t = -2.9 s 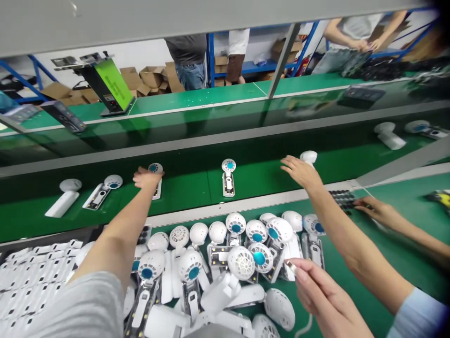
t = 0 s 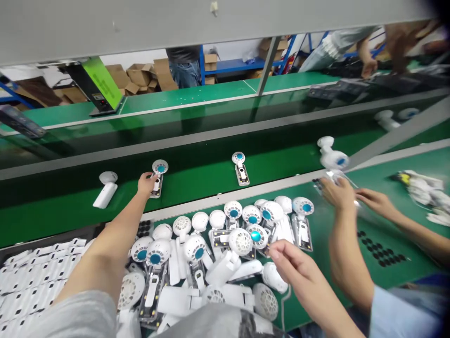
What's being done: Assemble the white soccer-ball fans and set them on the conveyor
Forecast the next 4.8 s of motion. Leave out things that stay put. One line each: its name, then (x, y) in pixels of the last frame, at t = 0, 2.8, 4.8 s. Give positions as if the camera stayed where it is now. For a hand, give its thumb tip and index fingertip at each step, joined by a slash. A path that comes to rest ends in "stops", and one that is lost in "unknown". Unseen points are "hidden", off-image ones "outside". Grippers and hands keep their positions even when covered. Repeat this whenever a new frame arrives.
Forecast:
white charging cable: (267, 252) (281, 251) (323, 273)
white soccer-ball fan: (157, 177) (299, 164) (299, 164)
white soccer-ball fan: (105, 190) (166, 180) (255, 171)
left hand: (160, 173)/(159, 172) (177, 176)/(177, 179) (276, 182)/(266, 169)
right hand: (271, 249)/(271, 263) (261, 224)/(250, 225) (329, 271)/(320, 280)

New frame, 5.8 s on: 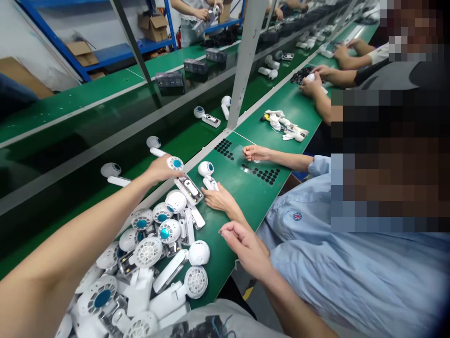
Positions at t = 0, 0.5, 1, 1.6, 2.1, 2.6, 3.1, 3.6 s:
white charging cable: (221, 232) (151, 265) (146, 280) (145, 285) (142, 293) (146, 247) (216, 223) (222, 225)
white soccer-ball fan: (184, 180) hidden hidden hidden outside (31, 305) (99, 191) (118, 181)
white soccer-ball fan: hidden hidden hidden hidden hidden (191, 176) (191, 176) (200, 168)
left hand: (184, 176)/(177, 163) (79, 216)/(115, 203) (106, 236)/(115, 224) (105, 238)/(114, 228) (115, 247)/(122, 240) (114, 205)/(119, 210) (116, 164)/(120, 176) (207, 162)/(206, 164)
right hand: (223, 230)/(222, 236) (151, 268)/(151, 268) (147, 284)/(151, 286) (148, 286)/(151, 292) (142, 296)/(148, 300) (147, 246)/(153, 248) (214, 219)/(216, 227) (223, 219)/(223, 229)

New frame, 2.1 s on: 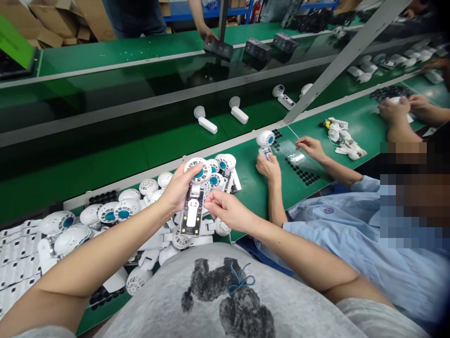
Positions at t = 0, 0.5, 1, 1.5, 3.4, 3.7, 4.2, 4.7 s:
white charging cable: (205, 202) (210, 177) (259, 186) (260, 191) (237, 181) (243, 179) (231, 191) (198, 208)
white soccer-ball fan: (194, 195) (207, 155) (188, 124) (208, 121) stops
white soccer-ball fan: hidden (248, 144) (248, 144) (250, 143) hidden (154, 144) stops
white soccer-ball fan: hidden hidden hidden hidden hidden hidden (185, 192) (171, 210)
left hand: (204, 163)/(202, 163) (203, 137)/(199, 144) (190, 112)/(185, 124) (253, 141)/(250, 143) unknown
right hand: (205, 204)/(208, 207) (212, 176)/(213, 180) (261, 181)/(257, 189) (265, 187)/(258, 195) (237, 176)/(238, 184) (243, 176)/(242, 183) (231, 191)/(228, 197) (200, 209)/(203, 215)

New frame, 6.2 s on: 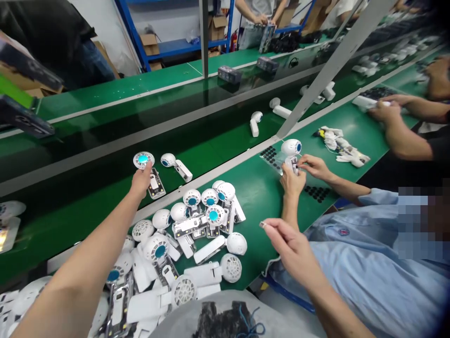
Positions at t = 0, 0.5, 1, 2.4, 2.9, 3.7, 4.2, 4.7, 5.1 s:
white charging cable: (263, 225) (269, 220) (257, 236) (216, 252) (218, 252) (221, 253) (240, 282) (239, 288) (197, 282)
white soccer-ball fan: (148, 174) (162, 167) stops
white soccer-ball fan: (211, 202) (227, 196) (202, 193) (137, 192) (149, 178) stops
white soccer-ball fan: (8, 223) (8, 223) (8, 223) (8, 223) (71, 200) (149, 185) (158, 212) (157, 226) (166, 235)
left hand: (154, 161)/(153, 170) (227, 201)/(219, 180) (215, 194)/(195, 168) (144, 177)/(129, 169) (96, 167)/(93, 164) (136, 215)/(146, 193) (156, 249)/(165, 220) (160, 264)/(160, 227) (157, 241)/(171, 234)
right hand: (270, 226)/(264, 228) (272, 221)/(267, 224) (259, 238)/(253, 241) (216, 249)/(227, 260) unknown

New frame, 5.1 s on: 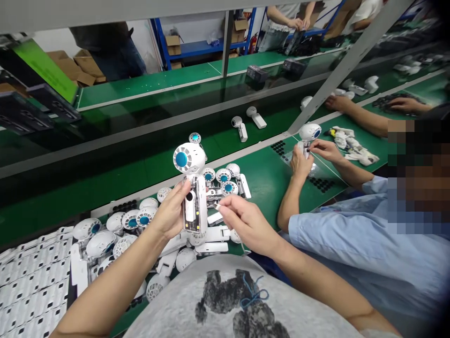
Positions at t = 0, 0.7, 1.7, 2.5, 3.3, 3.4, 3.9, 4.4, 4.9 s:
white charging cable: (219, 207) (216, 203) (253, 185) (223, 207) (223, 213) (222, 211) (219, 211) (217, 212) (218, 217)
white soccer-ball fan: (193, 186) (206, 194) (180, 150) stops
white soccer-ball fan: hidden hidden (217, 194) (210, 195) (210, 204) (209, 202) (207, 201) (205, 201) (209, 208)
left hand: (192, 180)/(199, 181) (211, 189)/(213, 190) (219, 199)/(222, 189) (221, 181)/(221, 181) (211, 184)/(221, 188) (208, 182)/(219, 185) (203, 184)/(214, 185) (196, 182)/(211, 181) (207, 191)/(215, 194)
right hand: (222, 208)/(221, 214) (213, 203)/(215, 212) (254, 182)/(252, 188) (223, 209)/(224, 214) (222, 213)/(227, 221) (222, 210)/(225, 219) (219, 212)/(222, 220) (218, 211)/(221, 219) (218, 218)/(222, 226)

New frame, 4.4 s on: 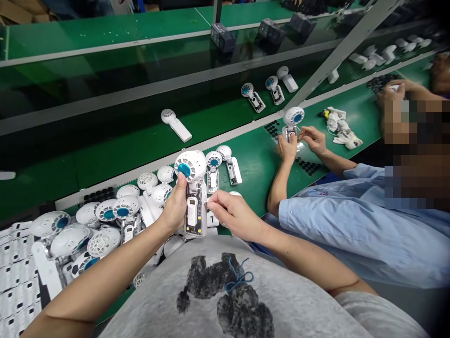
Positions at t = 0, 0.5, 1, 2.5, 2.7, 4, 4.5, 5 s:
white charging cable: (207, 205) (208, 210) (205, 211) (211, 179) (207, 184) (224, 200) (253, 181) (252, 209)
white soccer-ball fan: (193, 192) (197, 199) (195, 201) (159, 131) hidden hidden hidden hidden
white soccer-ball fan: (6, 176) (6, 176) (6, 176) (76, 123) (129, 132) (217, 190) (193, 120) (225, 113)
left hand: (181, 171)/(200, 168) (196, 181)/(204, 183) (196, 182)/(204, 189) (91, 140)/(87, 131) (141, 146)/(148, 140) (215, 183)/(216, 176) (191, 118)/(192, 121) (204, 121)/(196, 116)
right hand: (209, 205)/(211, 213) (208, 211)/(212, 219) (204, 212)/(209, 219) (209, 170)/(208, 177) (208, 182)/(208, 189) (222, 201)/(224, 207) (256, 179)/(255, 186) (234, 174)/(239, 177)

